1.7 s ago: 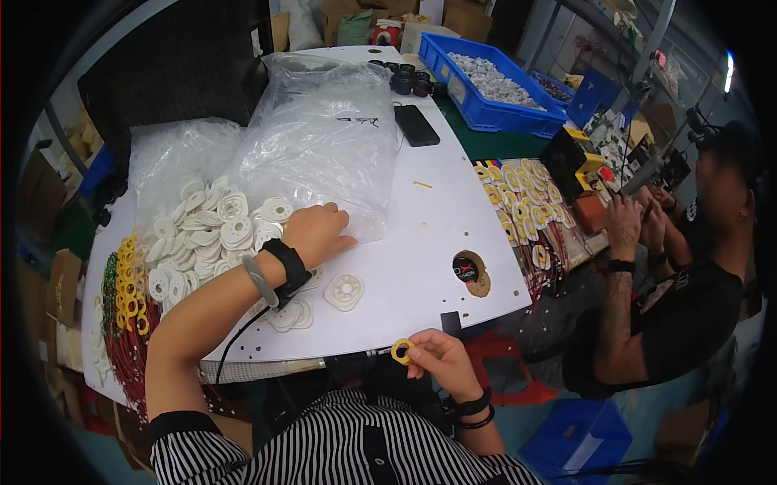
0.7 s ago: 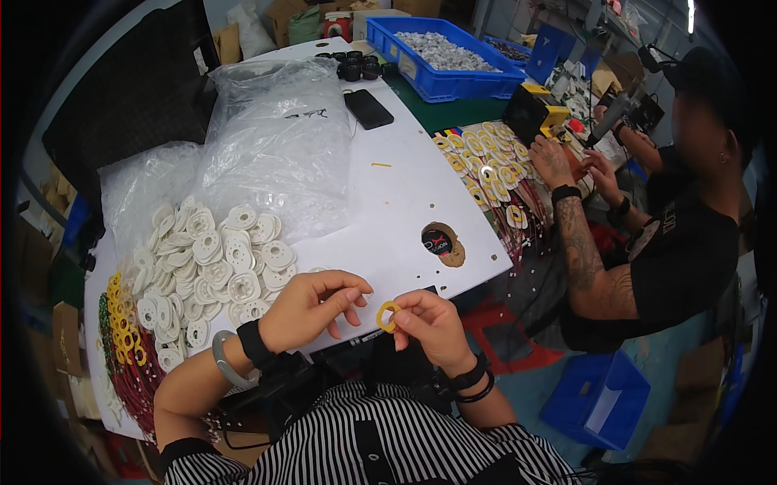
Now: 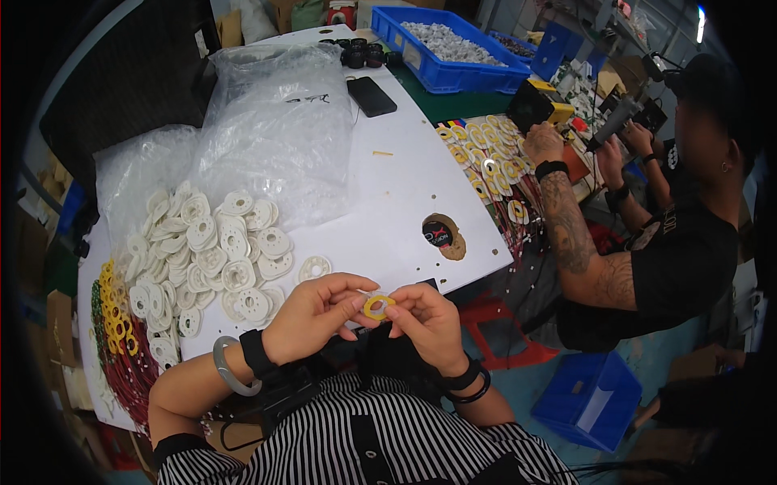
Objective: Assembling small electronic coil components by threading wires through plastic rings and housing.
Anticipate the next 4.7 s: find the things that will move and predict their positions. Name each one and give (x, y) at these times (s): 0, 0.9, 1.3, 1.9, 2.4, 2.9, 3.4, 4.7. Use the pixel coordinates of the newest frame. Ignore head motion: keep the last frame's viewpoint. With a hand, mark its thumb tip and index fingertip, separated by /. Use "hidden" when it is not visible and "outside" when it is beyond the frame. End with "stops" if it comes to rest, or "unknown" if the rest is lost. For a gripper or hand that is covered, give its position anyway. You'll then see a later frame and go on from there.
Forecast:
yellow ring with red wires: (379, 307) (381, 320) (383, 322) (382, 329) (380, 327) (377, 329) (371, 321) (378, 321)
clear plastic ring: (374, 304) (380, 320) (382, 322) (382, 329) (380, 324) (377, 328) (371, 321) (378, 321)
left hand: (363, 300)/(375, 293) (367, 308)/(378, 307) (368, 312)/(378, 311) (372, 319)/(381, 320) (373, 330)/(381, 316) (372, 326)/(382, 316) (358, 307)/(371, 308) (363, 306)/(380, 306)
right hand: (392, 310)/(390, 298) (393, 320)/(393, 310) (395, 321)/(395, 314) (395, 328)/(394, 321) (391, 328)/(393, 315) (391, 326)/(393, 312) (386, 319)/(386, 311) (392, 321)/(393, 309)

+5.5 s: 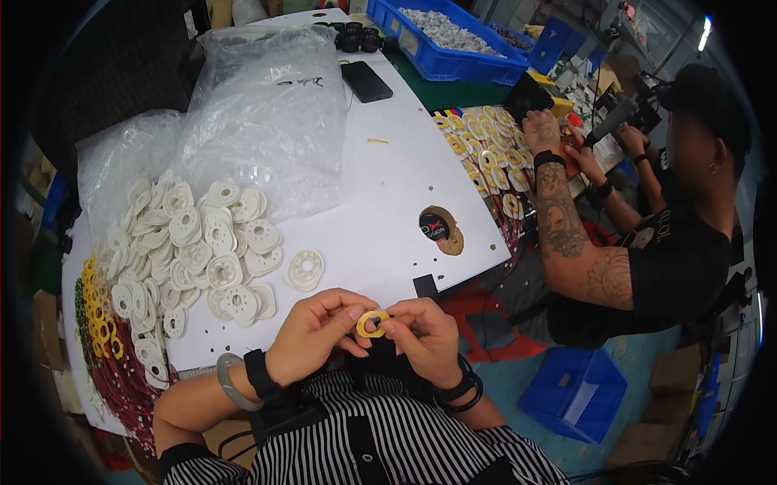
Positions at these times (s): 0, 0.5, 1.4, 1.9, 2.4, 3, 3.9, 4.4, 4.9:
left hand: (357, 308)/(374, 308) (367, 320)/(377, 311) (362, 320)/(370, 308) (362, 325)/(367, 307) (355, 330)/(360, 319) (358, 323)/(370, 320) (360, 328)/(367, 312) (361, 325)/(368, 311) (365, 329)/(371, 321)
right hand: (388, 324)/(390, 309) (388, 323)/(391, 309) (380, 328)/(372, 307) (383, 327)/(375, 310) (381, 331)/(373, 311) (384, 333)/(374, 314) (379, 325)/(373, 311) (382, 326)/(378, 306) (385, 327)/(381, 308)

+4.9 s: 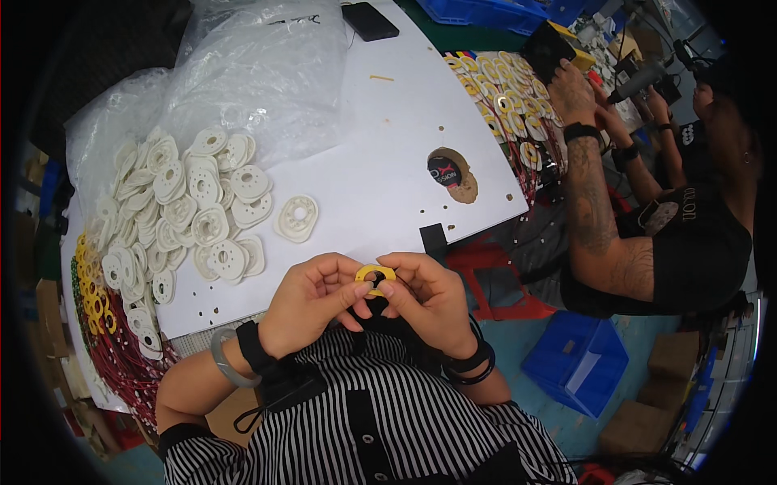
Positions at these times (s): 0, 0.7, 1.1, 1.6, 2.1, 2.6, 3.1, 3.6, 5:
yellow ring with red wires: (375, 280) (378, 284) (376, 285) (377, 282) (394, 268) (399, 268) (447, 137) (472, 80) hidden
white plastic housing: (296, 217) (296, 217) (296, 217) (301, 225) (388, 260) (396, 266) (454, 139) (475, 81) hidden
left hand: (364, 286)/(371, 277) (359, 273)/(374, 282) (360, 282)/(368, 280) (295, 229)/(304, 197) (374, 246)/(391, 242) (391, 273)/(397, 261) (452, 122)/(449, 121) (476, 75)/(470, 76) (101, 270)/(89, 275)
right hand: (387, 284)/(382, 262) (385, 290)/(379, 267) (387, 290)/(376, 270) (391, 285)/(380, 265) (407, 277)/(408, 257) (407, 276)/(413, 256) (447, 267)/(444, 242) (504, 222)/(502, 200) (334, 322)/(324, 308)

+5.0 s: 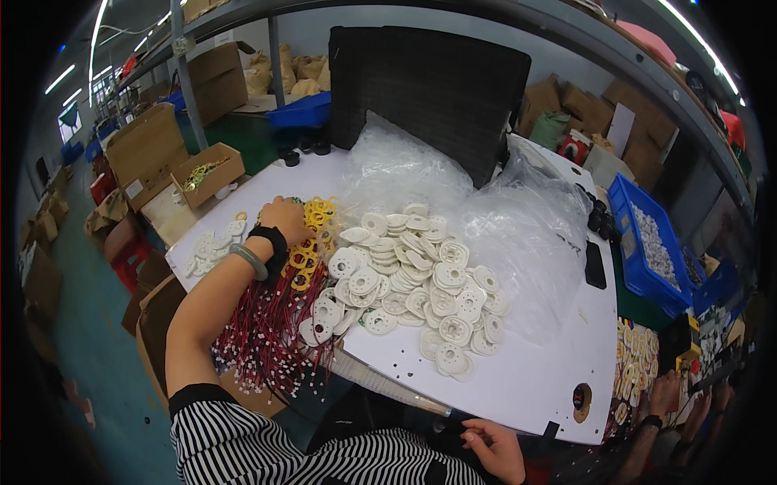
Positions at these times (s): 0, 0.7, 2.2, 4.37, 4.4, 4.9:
strip of yellow wired rings: (313, 215) (288, 178) (586, 473) (527, 436) (525, 436) (536, 432)
left hand: (312, 237)/(296, 223) (290, 215)/(282, 202) (427, 371)/(431, 361) (513, 420)/(516, 413) (514, 421)/(516, 413) (520, 413)/(516, 420)
right hand: (472, 436)/(469, 425) (463, 450)/(457, 439) (611, 481)/(611, 465) (508, 437)/(522, 422) (505, 439)/(522, 425) (518, 434)/(525, 429)

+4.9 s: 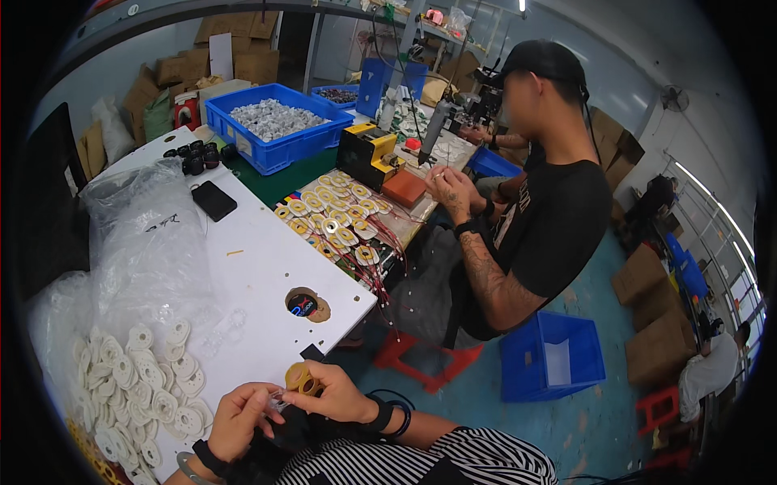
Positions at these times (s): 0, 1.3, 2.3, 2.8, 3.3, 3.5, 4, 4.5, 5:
strip of yellow wired rings: (301, 380) (289, 404) (280, 434) (276, 449) (293, 420) (292, 411) (284, 418) (284, 421) (284, 414)
white plastic housing: hidden hidden (179, 419) (257, 436) (267, 408) (263, 403) (272, 411) (274, 416) (269, 410)
clear plastic ring: (277, 398) (286, 405) (279, 434) (276, 449) hidden hidden hidden hidden hidden
left hand: (264, 391)/(277, 392) (267, 397)/(286, 396) (208, 435)/(183, 407) (250, 439)/(244, 414) (260, 425)/(264, 405) (249, 414)/(254, 399) (257, 412)/(267, 402) (259, 416)/(268, 405) (266, 415)/(260, 405)

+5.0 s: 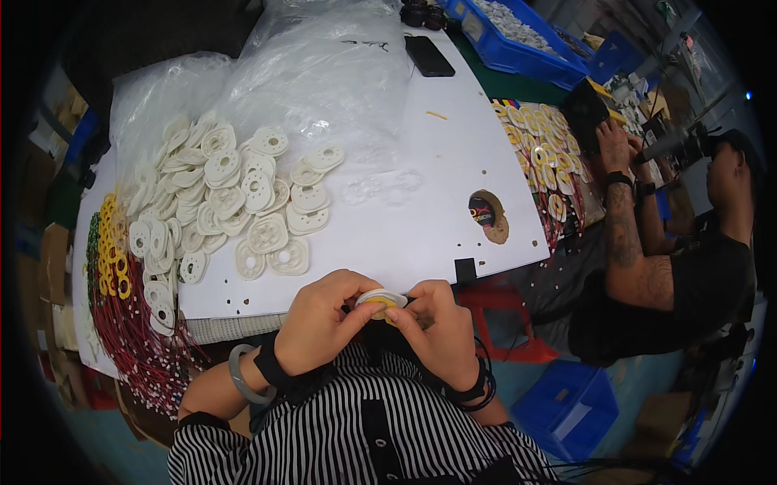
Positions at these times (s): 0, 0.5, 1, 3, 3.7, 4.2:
strip of yellow wired rings: (391, 313) (445, 317) (530, 320) (395, 305) (403, 310) (396, 310)
white plastic housing: (381, 301) (425, 291) (536, 166) hidden hidden hidden
clear plastic ring: hidden hidden hidden hidden (393, 291) (394, 307)
left hand: (378, 307)/(378, 291) (435, 309)/(426, 286) (541, 172)/(536, 162) (335, 195)/(336, 182) (379, 292)/(392, 272) (383, 298)/(400, 290)
right hand: (397, 310)/(408, 293) (440, 316)/(436, 299) (539, 316)/(530, 313) (409, 311)/(396, 303) (414, 312)/(419, 286) (405, 314)/(407, 298)

